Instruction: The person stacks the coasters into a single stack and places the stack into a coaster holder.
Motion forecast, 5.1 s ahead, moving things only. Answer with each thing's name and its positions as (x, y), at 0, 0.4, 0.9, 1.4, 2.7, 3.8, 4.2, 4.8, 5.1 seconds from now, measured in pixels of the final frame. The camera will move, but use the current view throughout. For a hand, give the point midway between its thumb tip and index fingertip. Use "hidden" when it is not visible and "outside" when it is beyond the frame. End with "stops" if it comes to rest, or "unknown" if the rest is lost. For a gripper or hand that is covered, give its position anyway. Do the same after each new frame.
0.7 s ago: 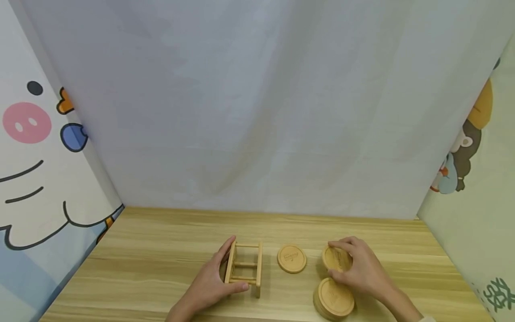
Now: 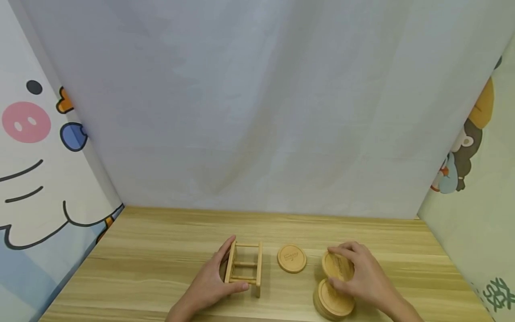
round wooden coaster: (338, 266) (339, 272) (339, 278) (339, 287) (337, 294) (337, 293) (337, 293) (337, 293) hidden
right hand: (321, 259) (322, 265) (322, 269) (321, 278) (318, 285) (315, 281) (309, 275) (298, 260) (293, 256)

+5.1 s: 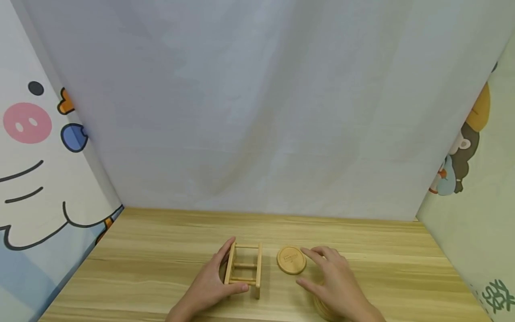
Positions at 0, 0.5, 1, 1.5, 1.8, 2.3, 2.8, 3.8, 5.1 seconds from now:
right hand: (293, 258) (286, 255) (283, 254) stops

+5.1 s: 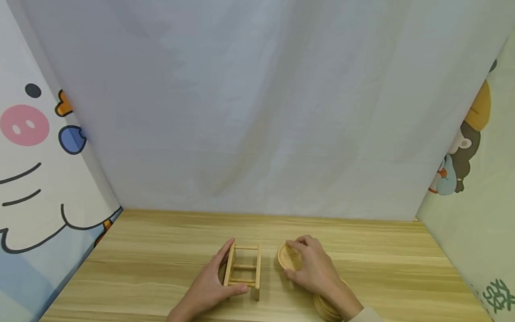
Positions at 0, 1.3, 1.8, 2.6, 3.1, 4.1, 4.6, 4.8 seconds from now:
round wooden coaster: (292, 257) (299, 263) (306, 266) (319, 274) (328, 281) (335, 289) stops
right hand: (282, 251) (288, 254) (292, 258) (304, 264) (311, 270) (318, 280) stops

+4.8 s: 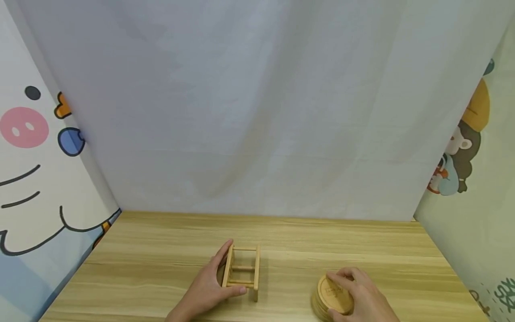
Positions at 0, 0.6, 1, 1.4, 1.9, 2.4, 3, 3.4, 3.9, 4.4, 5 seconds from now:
right hand: (318, 284) (318, 283) (319, 285) (322, 291) (326, 292) (326, 292) (325, 292) (324, 291) stops

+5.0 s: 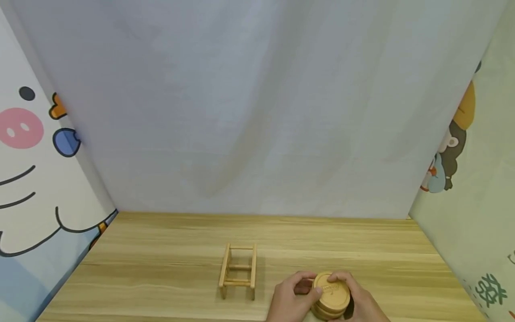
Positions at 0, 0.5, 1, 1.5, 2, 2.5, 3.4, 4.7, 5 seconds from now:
round wooden coaster: (332, 291) (331, 290) (330, 288) (327, 287) (324, 285) (320, 279) (320, 278) (306, 278) (302, 277)
stack of wooden coasters: (330, 296) (329, 295) (329, 295) (327, 293) (324, 291) (325, 286) (332, 286) (318, 282) (314, 281)
left hand: (315, 274) (314, 273) (314, 272) (311, 270) (309, 270) (306, 264) (312, 267) (296, 264) (299, 263)
right hand: (318, 288) (318, 288) (317, 288) (313, 289) (314, 285) (320, 273) (324, 275) (306, 270) (304, 269)

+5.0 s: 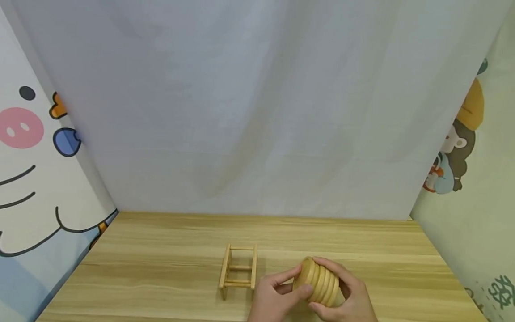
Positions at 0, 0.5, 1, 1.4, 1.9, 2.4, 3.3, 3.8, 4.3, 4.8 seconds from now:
round wooden coaster: (304, 278) (290, 272) (271, 262) (256, 255) (241, 252) (227, 253) (222, 256) (224, 255) (226, 257) (227, 258)
stack of wooden coasters: (316, 283) (303, 277) (284, 266) (269, 259) (254, 255) (240, 254) (235, 258) (236, 257) stops
left hand: (300, 264) (287, 259) (273, 251) (259, 247) (244, 242) (232, 242) (228, 245) (227, 243) (230, 246) (232, 250)
right hand: (305, 270) (290, 268) (272, 258) (258, 253) (242, 249) (229, 248) (224, 252) (226, 250) (227, 251) (230, 252)

